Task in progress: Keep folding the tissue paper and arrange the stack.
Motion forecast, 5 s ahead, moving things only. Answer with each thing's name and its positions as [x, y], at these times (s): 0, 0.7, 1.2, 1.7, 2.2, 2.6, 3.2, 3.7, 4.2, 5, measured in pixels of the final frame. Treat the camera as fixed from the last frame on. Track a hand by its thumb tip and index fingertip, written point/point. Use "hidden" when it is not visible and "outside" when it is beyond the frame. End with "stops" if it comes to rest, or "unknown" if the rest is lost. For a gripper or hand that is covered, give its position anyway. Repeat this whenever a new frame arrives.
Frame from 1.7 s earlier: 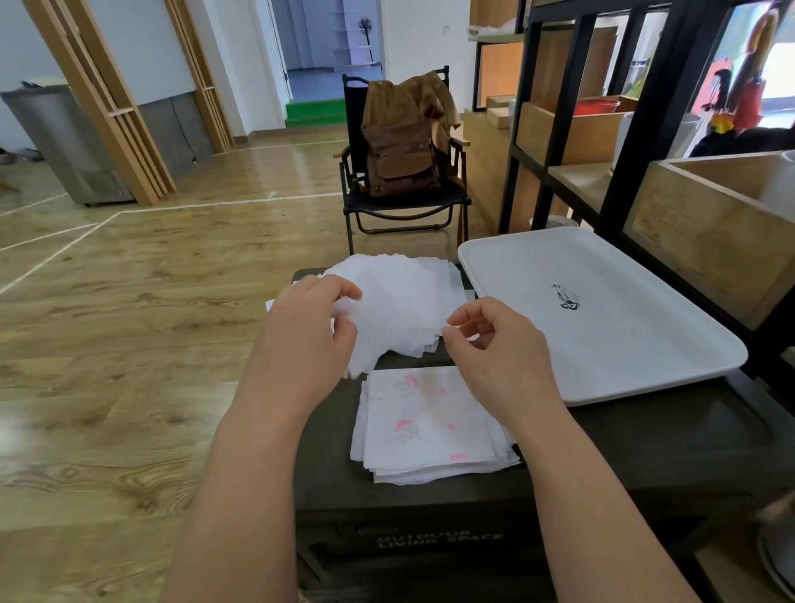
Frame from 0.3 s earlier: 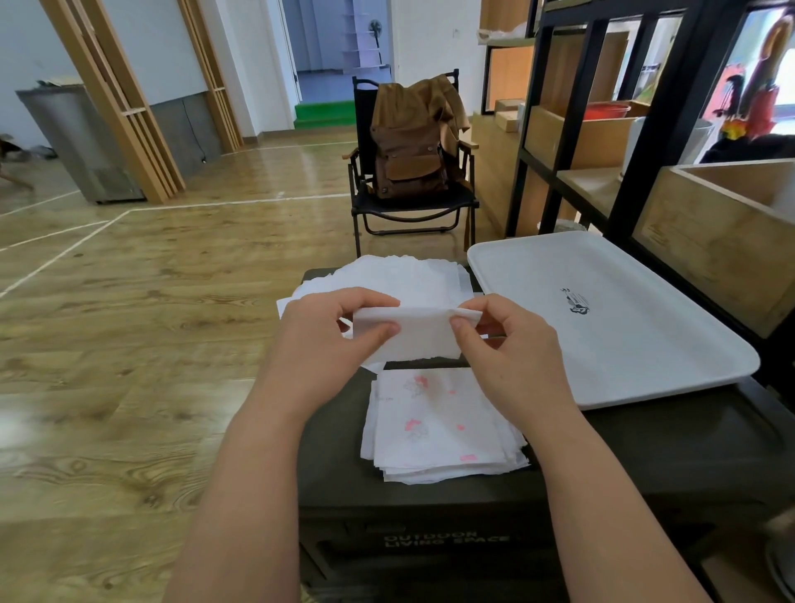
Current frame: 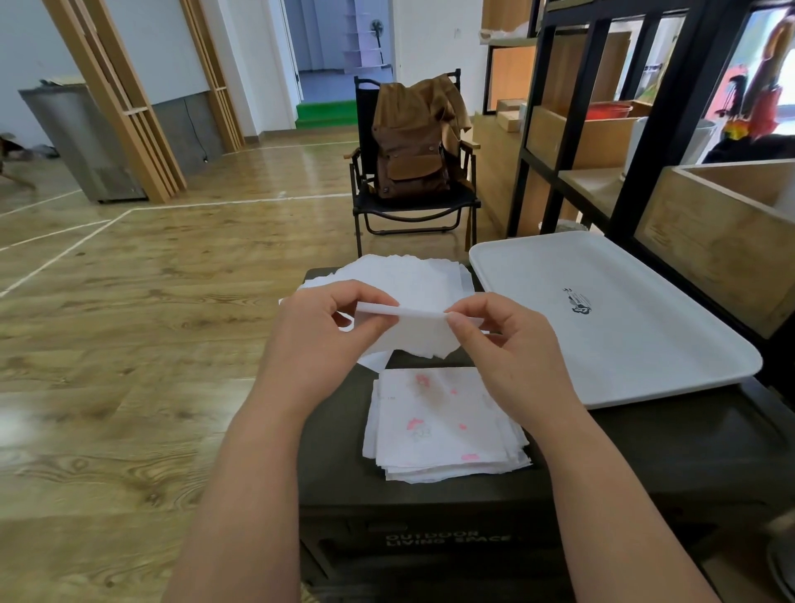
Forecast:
white tissue sheet: [416, 331] [445, 341] [445, 417] [445, 420] [445, 420] [445, 420] [445, 420] [445, 420] hidden hidden
white tissue sheet: hidden hidden hidden [400, 295] [406, 303] [409, 336] [415, 346] [427, 343] [440, 417] [446, 417]
left hand: [390, 312]/[399, 311] [393, 286]/[398, 298] [388, 369]/[383, 385] [400, 329]/[405, 286] [378, 286]/[390, 299] [356, 275]/[374, 283] [390, 318]/[397, 307] [396, 308]/[396, 314] [392, 380]/[384, 396] [390, 324]/[380, 294]
right hand: [444, 316]/[444, 315] [479, 282]/[473, 285] [453, 377]/[470, 358] [447, 336]/[467, 321] [456, 321]/[468, 311] [430, 323]/[465, 269] [438, 322]/[443, 299] [456, 303]/[454, 311] [464, 370]/[472, 382] [460, 346]/[478, 338]

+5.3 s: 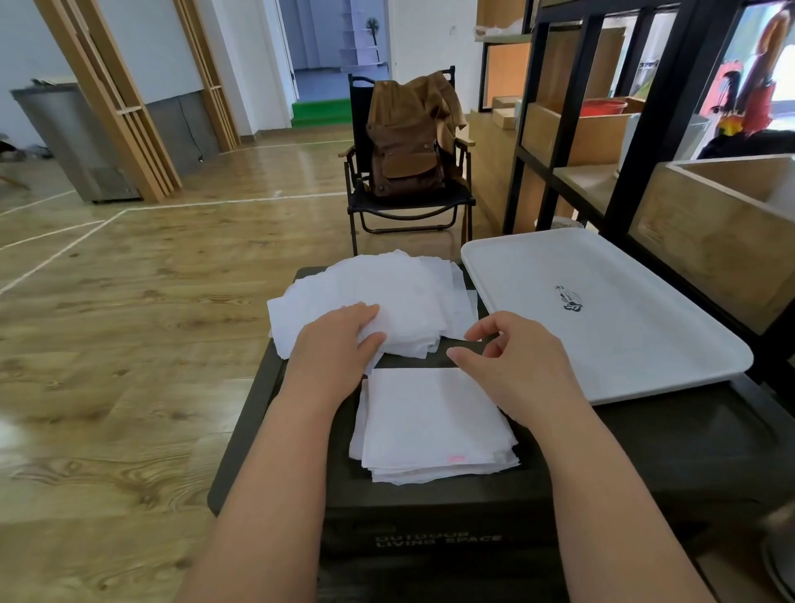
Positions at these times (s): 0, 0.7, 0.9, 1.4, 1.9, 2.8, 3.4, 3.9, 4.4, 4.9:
white tissue sheet: hidden hidden hidden hidden hidden [391, 305] [391, 305] [391, 305] [392, 309] [378, 290]
left hand: [379, 327]/[371, 296] [388, 338]/[376, 301] [374, 334]/[372, 300] [369, 332]/[372, 302] [334, 332]/[353, 328] [385, 350]/[402, 307] [386, 351]/[404, 307] [388, 348]/[398, 322] [357, 283]/[364, 290] [337, 274]/[366, 264]
right hand: [448, 343]/[467, 335] [446, 345]/[464, 337] [444, 344]/[462, 337] [445, 343]/[464, 336] [450, 342]/[466, 336] [446, 344]/[460, 336] [445, 343]/[461, 336] [446, 342]/[462, 335] [450, 335]/[464, 331] [444, 325]/[431, 270]

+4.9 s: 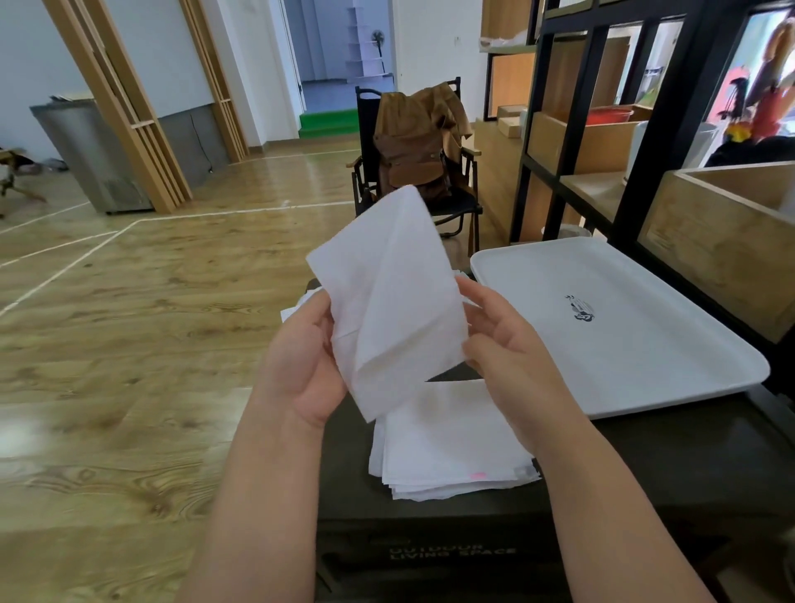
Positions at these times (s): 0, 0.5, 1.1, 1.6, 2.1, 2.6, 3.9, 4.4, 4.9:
white tissue sheet: [391, 302] [422, 348] [421, 368] [451, 389] [456, 439] stops
pink-printed tissue sheet: hidden hidden hidden hidden hidden [405, 321] [398, 347] [416, 362] [417, 355]
left hand: [351, 287]/[379, 276] [372, 285]/[374, 275] [398, 333]/[401, 325] [414, 348]/[414, 333] [393, 334]/[378, 320] [375, 360]/[393, 310] [350, 274]/[367, 278] [392, 332]/[401, 314] [395, 312]/[394, 319]
right hand: [457, 337]/[444, 282] [452, 311]/[477, 270] [457, 331]/[455, 320] [467, 333]/[478, 326] [464, 371]/[494, 346] [466, 353]/[480, 344] [458, 298]/[462, 271] [446, 327]/[444, 299] [455, 310]/[458, 314]

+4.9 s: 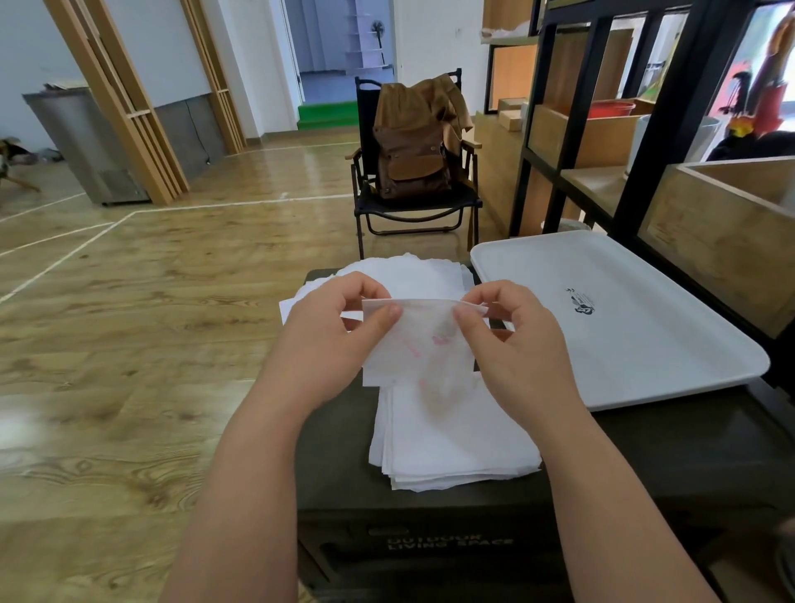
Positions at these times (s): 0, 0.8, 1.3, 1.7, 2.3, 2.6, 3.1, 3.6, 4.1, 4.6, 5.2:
pink-printed tissue sheet: [420, 343] [446, 418] [454, 426] [454, 426] [454, 426] [454, 426] [454, 426] [454, 426] [454, 426] hidden hidden
white tissue sheet: hidden hidden [403, 312] [404, 316] [402, 341] [414, 356] [424, 348] [432, 340] [452, 376] [450, 419] [450, 419]
left hand: [396, 302]/[394, 310] [405, 398]/[397, 374] [370, 356]/[386, 307] [383, 317]/[390, 322] [355, 273]/[365, 268] [394, 319]/[397, 304] [393, 327]/[397, 305] [412, 319]/[419, 296] [404, 338]/[409, 354] [389, 351]/[372, 359] [406, 331]/[379, 291]
right hand: [457, 301]/[460, 305] [471, 361]/[479, 373] [465, 351]/[478, 340] [465, 339]/[471, 332] [433, 326]/[471, 262] [447, 324]/[445, 304] [446, 323]/[444, 308] [450, 311]/[457, 315] [463, 332]/[461, 335] [465, 367]/[486, 346] [460, 343]/[470, 332]

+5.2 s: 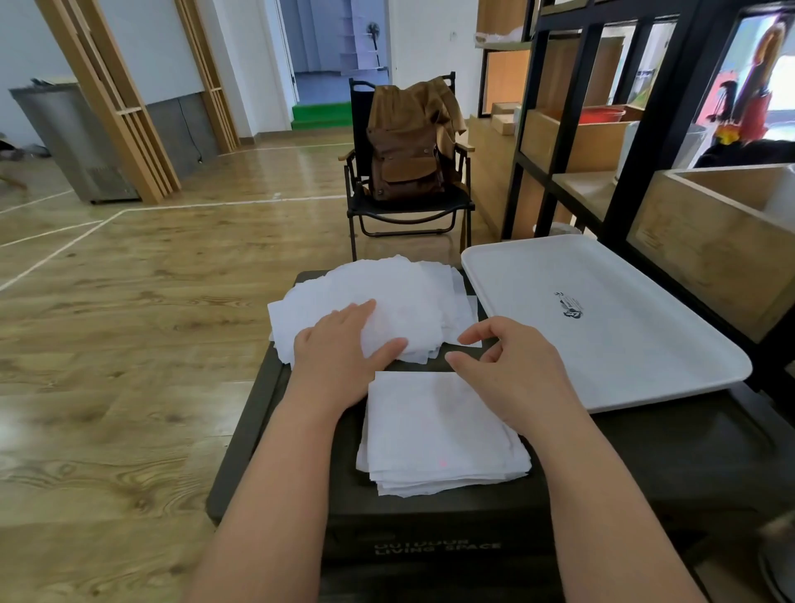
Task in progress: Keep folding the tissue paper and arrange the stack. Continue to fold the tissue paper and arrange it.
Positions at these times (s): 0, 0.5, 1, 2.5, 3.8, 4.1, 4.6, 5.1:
pink-printed tissue sheet: hidden [389, 311] [381, 314] [384, 320] [243, 313] [263, 313] [356, 337] [416, 330]
white tissue sheet: hidden hidden [390, 317] [389, 332] [382, 292] [372, 281] stops
left hand: [395, 334]/[369, 294] [360, 340]/[372, 300] [354, 285]/[368, 300] [333, 274]/[343, 283] [187, 275]/[223, 310] [212, 271]/[241, 296] [343, 277]/[355, 314] [431, 327]/[443, 318]
right hand: [448, 347]/[459, 336] [446, 347]/[457, 337] [452, 330]/[450, 335] [448, 278]/[453, 249] [457, 244]/[474, 207] [429, 283]/[466, 238] [379, 305]/[357, 351] [421, 291]/[429, 261]

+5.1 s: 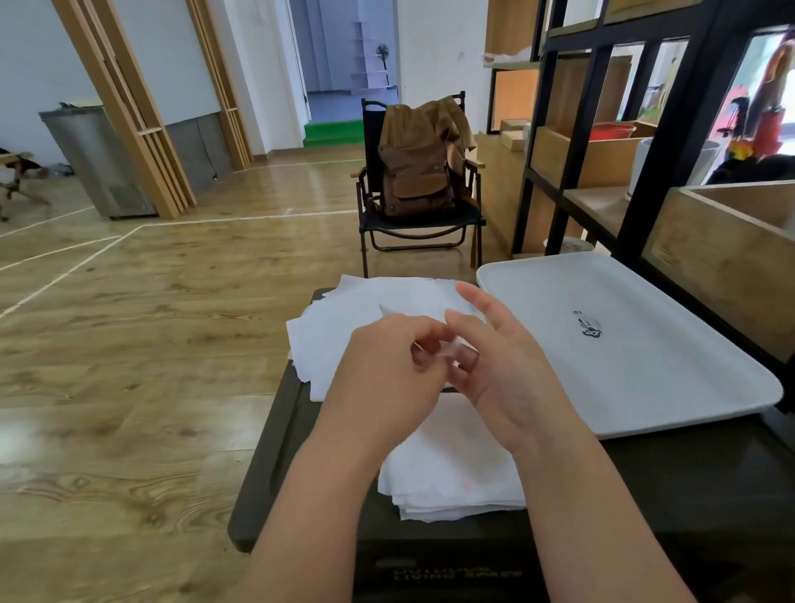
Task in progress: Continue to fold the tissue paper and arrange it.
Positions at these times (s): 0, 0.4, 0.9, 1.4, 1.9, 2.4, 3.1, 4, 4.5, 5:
pink-printed tissue sheet: [437, 351] [431, 367] [415, 355] [405, 358] [412, 342] [423, 347] [461, 451] stops
white tissue sheet: [397, 302] [397, 302] [397, 302] [397, 302] [397, 302] [397, 302] [397, 302] [397, 302] [423, 316] [455, 398]
left hand: [453, 348]/[465, 339] [373, 308]/[379, 327] [396, 309]/[393, 329] [378, 291]/[394, 304] [391, 314]/[395, 278] [398, 301]/[396, 303] [409, 408]/[397, 425] [371, 318]/[376, 276] [362, 277]/[372, 290] [413, 387]/[446, 378]
right hand: [442, 312]/[450, 282] [450, 327]/[448, 293] [443, 318]/[451, 282] [452, 302]/[454, 284] [455, 317]/[457, 289] [469, 305]/[467, 310] [476, 413]/[496, 409] [459, 373]/[466, 366] [465, 341]/[457, 355] [435, 334]/[436, 380]

